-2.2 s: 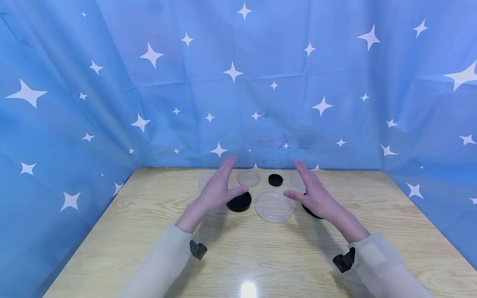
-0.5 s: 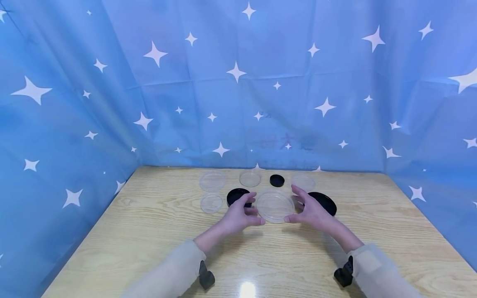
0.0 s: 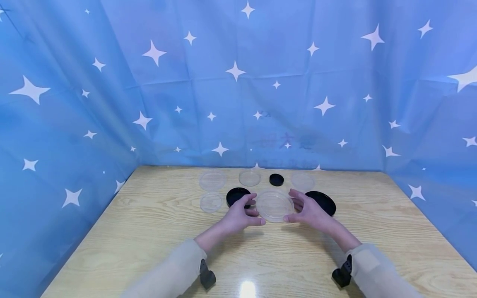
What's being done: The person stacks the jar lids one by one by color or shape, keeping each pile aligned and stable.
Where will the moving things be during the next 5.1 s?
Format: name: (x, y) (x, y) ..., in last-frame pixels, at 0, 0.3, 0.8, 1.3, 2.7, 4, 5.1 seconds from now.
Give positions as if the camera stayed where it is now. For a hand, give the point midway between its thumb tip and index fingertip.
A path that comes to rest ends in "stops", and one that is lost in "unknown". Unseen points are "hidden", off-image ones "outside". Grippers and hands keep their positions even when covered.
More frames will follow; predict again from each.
large clear plastic lid: (274, 206) (275, 207) (277, 212) (278, 217) (280, 225) (244, 240) (233, 234)
left hand: (266, 208) (268, 209) (266, 213) (268, 218) (269, 224) (231, 236) (222, 232)
right hand: (293, 203) (294, 205) (294, 210) (295, 215) (298, 226) (264, 236) (253, 231)

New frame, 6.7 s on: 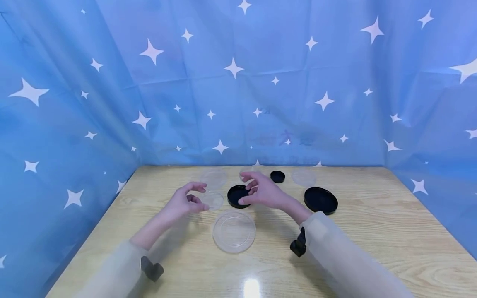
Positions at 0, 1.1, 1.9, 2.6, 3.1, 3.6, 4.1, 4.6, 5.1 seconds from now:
left hand: (213, 197) (201, 176) (202, 176) (205, 177) (207, 178) stops
right hand: (245, 187) (231, 169) (225, 170) (226, 171) (229, 174) stops

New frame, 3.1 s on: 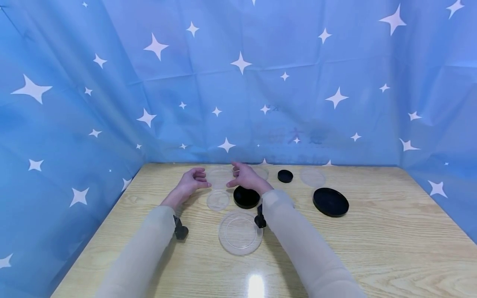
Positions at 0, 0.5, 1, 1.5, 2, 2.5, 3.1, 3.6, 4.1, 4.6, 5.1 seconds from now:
medium frosted plastic lid: (218, 177) (219, 178) (219, 178) (219, 178) (220, 177) (223, 184) (234, 201) (240, 218) (240, 226) (239, 230) (240, 232)
left hand: (213, 177) (213, 179) (215, 181) (215, 179) (215, 178) (218, 185) (227, 205) (230, 220) (230, 228) stops
right hand: (235, 173) (235, 175) (234, 178) (235, 176) (236, 175) (242, 183) (253, 203) (259, 217) (259, 224) (257, 227) (257, 229)

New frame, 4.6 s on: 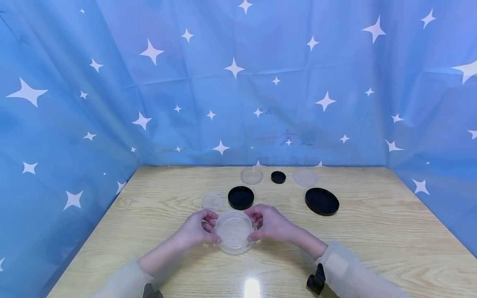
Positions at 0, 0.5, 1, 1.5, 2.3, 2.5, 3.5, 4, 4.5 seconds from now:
left hand: (225, 230) (225, 231) (225, 231) (229, 223) (269, 191) (278, 185) (298, 179) (301, 180) (304, 183)
right hand: (252, 226) (252, 228) (252, 227) (254, 219) (291, 186) (306, 177) (328, 168) (329, 170) (325, 173)

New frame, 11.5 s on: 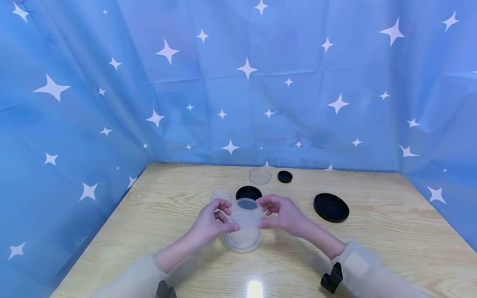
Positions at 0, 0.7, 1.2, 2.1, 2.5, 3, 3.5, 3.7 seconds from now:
smaller frosted plastic lid: (246, 214) (241, 228) stops
left hand: (241, 216) (234, 231) (233, 232) (232, 224) (235, 218) (243, 210) (257, 201) (260, 198)
right hand: (264, 213) (255, 226) (256, 228) (254, 223) (259, 217) (275, 207) (283, 203) (285, 201)

